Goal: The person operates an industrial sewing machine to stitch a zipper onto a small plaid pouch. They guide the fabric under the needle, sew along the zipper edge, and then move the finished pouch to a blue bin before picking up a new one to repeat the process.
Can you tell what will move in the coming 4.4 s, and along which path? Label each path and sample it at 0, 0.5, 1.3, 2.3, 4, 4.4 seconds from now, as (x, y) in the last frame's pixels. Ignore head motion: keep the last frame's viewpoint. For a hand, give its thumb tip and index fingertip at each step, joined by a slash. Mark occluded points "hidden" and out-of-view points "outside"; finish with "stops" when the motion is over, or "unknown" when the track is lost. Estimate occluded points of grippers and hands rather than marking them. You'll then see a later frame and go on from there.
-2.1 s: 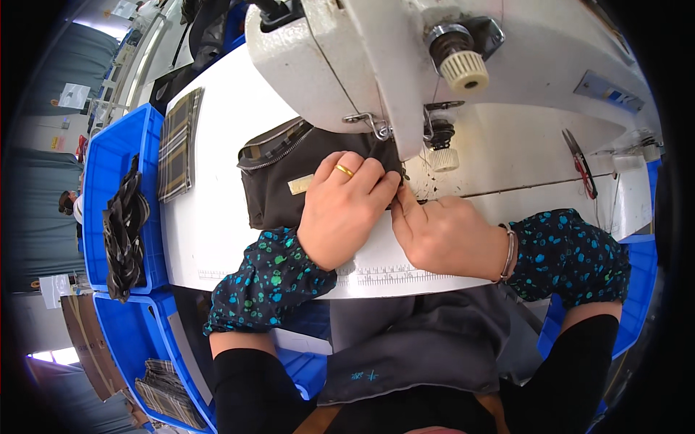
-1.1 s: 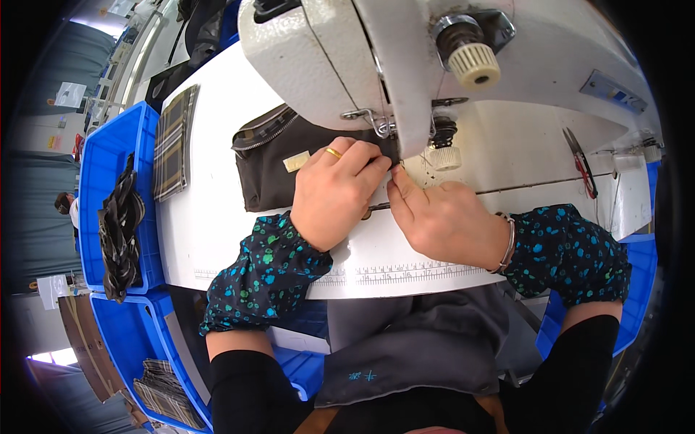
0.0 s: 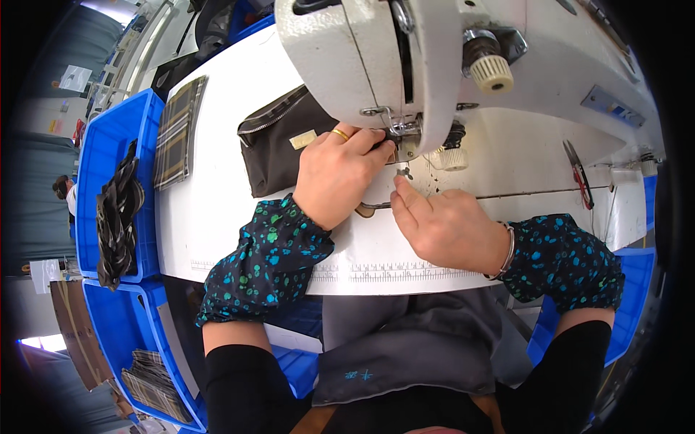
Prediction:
dark zippered pouch with plaid backing: (302, 143) (295, 133) (355, 240) (361, 233) (371, 208) (352, 169)
left hand: (371, 163)/(385, 145) (343, 162)/(383, 139) (370, 182)/(387, 155) (379, 185)/(391, 153) (371, 183)/(389, 160) (372, 225)/(399, 200)
right hand: (415, 217)/(406, 197) (397, 224)/(393, 196) (399, 225)/(398, 213) (408, 258)/(402, 229) (407, 263)/(405, 253) (417, 266)/(416, 251)

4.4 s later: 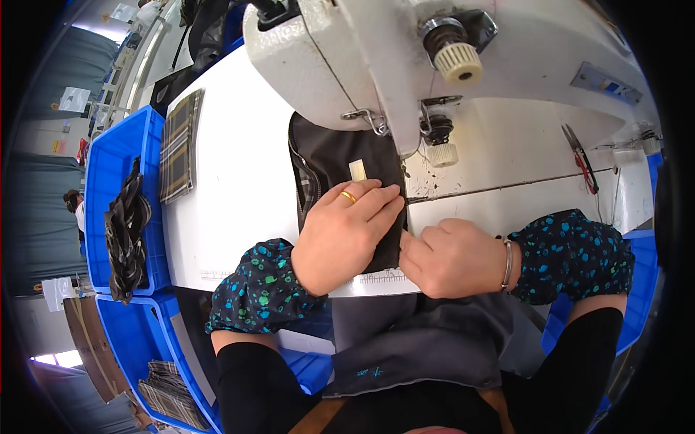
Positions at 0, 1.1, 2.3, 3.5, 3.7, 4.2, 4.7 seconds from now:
dark zippered pouch with plaid backing: (350, 171) (346, 143) (347, 144) (329, 202) (380, 230) (612, 277) (615, 242)
left hand: (373, 226)/(398, 199) (374, 200)/(383, 175) (374, 207)/(393, 189) (380, 233)/(377, 231) (414, 284)/(416, 278) (355, 243)/(355, 234) (332, 245)/(330, 235)
right hand: (421, 264)/(419, 249) (416, 201)/(419, 197) (418, 206)/(408, 190) (401, 218)/(405, 186) (450, 256)/(445, 232) (612, 329)/(623, 314) (613, 251)/(628, 231)

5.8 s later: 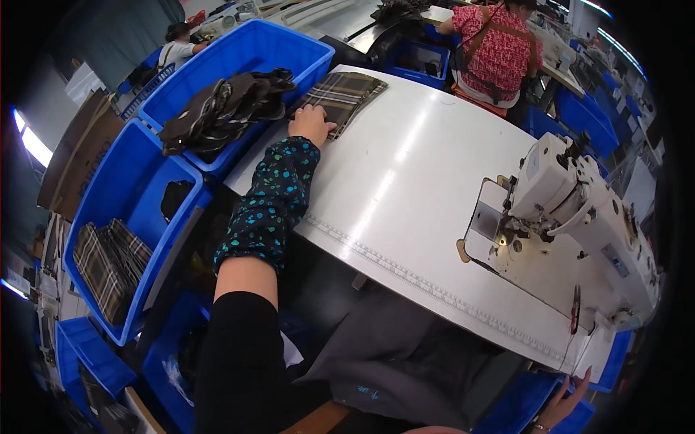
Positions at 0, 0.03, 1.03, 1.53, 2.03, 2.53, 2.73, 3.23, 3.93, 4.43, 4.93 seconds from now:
dark pouch panel with zipper and gold tag: hidden hidden (201, 110) (196, 71) (391, 190) (383, 187) (382, 185) (383, 183) (386, 185) stops
plaid fabric panel: (342, 100) (339, 100) (417, 226) (435, 238) stops
left hand: (331, 122)/(322, 117) (329, 123)/(319, 119) (193, 105)/(184, 113) (186, 94)/(183, 108) (380, 237)/(367, 239) (370, 232)/(356, 235) (367, 228)/(355, 230) (365, 225)/(350, 228) (369, 229)/(354, 231) stops
right hand: (570, 380)/(588, 370) (569, 376)/(587, 365) (441, 294)/(461, 273) (458, 414)/(463, 408) (442, 430)/(447, 425) (385, 432)/(397, 426) (409, 423)/(405, 424) (395, 432)/outside outside outside outside

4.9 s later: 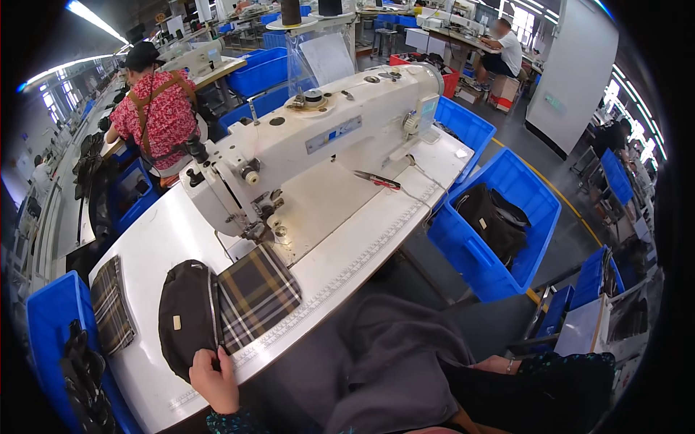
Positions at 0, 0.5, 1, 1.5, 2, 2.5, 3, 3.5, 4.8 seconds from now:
dark pouch panel with zipper and gold tag: (189, 318) (182, 321) (188, 318) (188, 322) (185, 334) (160, 345) (228, 372) (257, 379) (225, 318)
plaid fabric panel: (256, 295) (256, 295) (256, 295) (256, 295) (256, 295) (239, 310) (226, 298) (226, 298) (271, 315)
left hand: (218, 352)/(215, 363) (213, 353)/(210, 366) (218, 351)/(215, 364) (223, 349)/(218, 361) (195, 382)/(184, 380) (200, 316)/(187, 315) (281, 394)/(270, 386) (280, 427)/(265, 420) (226, 289)/(208, 287)
right hand: (470, 368)/(461, 370) (467, 372)/(459, 375) (469, 373)/(471, 382) (482, 364)/(480, 361) (450, 301)/(454, 300) (292, 331)/(267, 306) (288, 389)/(277, 375) (303, 371)/(304, 359) (292, 315)/(265, 291)

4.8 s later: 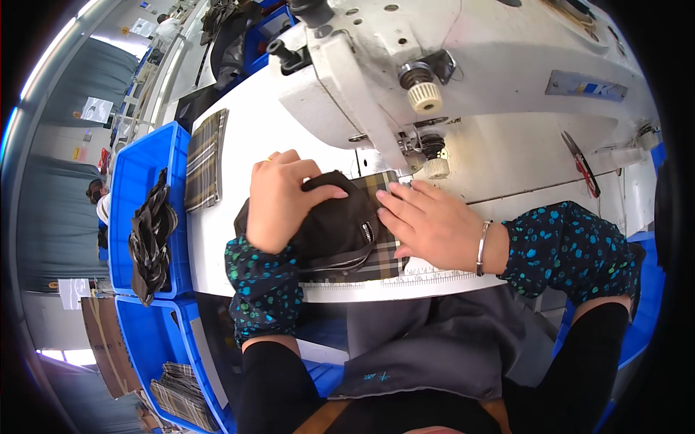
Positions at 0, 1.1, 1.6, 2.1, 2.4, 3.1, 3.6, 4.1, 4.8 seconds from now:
dark pouch panel with zipper and gold tag: (320, 226) (347, 233) (349, 231) (352, 230) (350, 216) (362, 195) (327, 182) (326, 187) (316, 174)
plaid fabric panel: (375, 244) (373, 272) (372, 272) (372, 272) (373, 251) (373, 229) (293, 234) (295, 240) (292, 221)
left hand: (338, 192)/(316, 181) (379, 176)/(371, 170) (379, 171)/(369, 166) (380, 173)/(376, 167) (390, 153)/(372, 139) (374, 165)/(368, 149) (384, 223)/(398, 196) (397, 219)/(404, 200) (389, 202)/(393, 188)
right hand: (399, 254)/(384, 213) (414, 233)/(403, 212) (413, 228)/(404, 208) (416, 224)/(406, 204) (418, 208)/(406, 187) (417, 198)/(413, 187) (420, 241)/(416, 223) (423, 249)/(416, 230) (419, 218)/(415, 202)

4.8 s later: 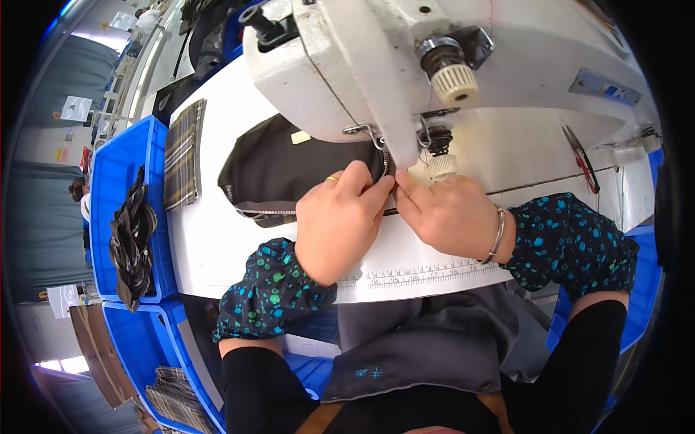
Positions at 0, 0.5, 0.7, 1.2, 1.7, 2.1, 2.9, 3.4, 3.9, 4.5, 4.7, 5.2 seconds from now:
dark pouch panel with zipper and gold tag: (302, 166) (298, 167) (298, 168) (291, 184) (288, 186) (296, 194) (312, 215) (340, 267) (337, 263) (336, 270) (337, 271) (338, 265)
plaid fabric panel: (277, 219) (277, 220) (277, 218) hidden hidden hidden (359, 247) (401, 261) (384, 235) (389, 271) (382, 265) (391, 276)
left hand: (381, 195)/(386, 181) (375, 200)/(394, 177) (376, 200)/(399, 174) (384, 184)/(388, 158) (373, 182)/(385, 159) (382, 201)/(394, 165) (365, 179)/(365, 172) (378, 223)/(390, 209) (356, 195)/(352, 187) (360, 205)/(380, 185) (359, 207)/(385, 186) (371, 194)/(393, 172)
right hand: (413, 212)/(409, 195) (412, 224)/(408, 208) (412, 224)/(405, 206) (411, 195)/(416, 190) (407, 206)/(403, 195) (412, 208)/(405, 196) (412, 195)/(416, 192) (417, 193)/(420, 188) (415, 219)/(411, 212) (411, 251)/(411, 238) (411, 253)/(409, 235) (413, 241)/(411, 220)

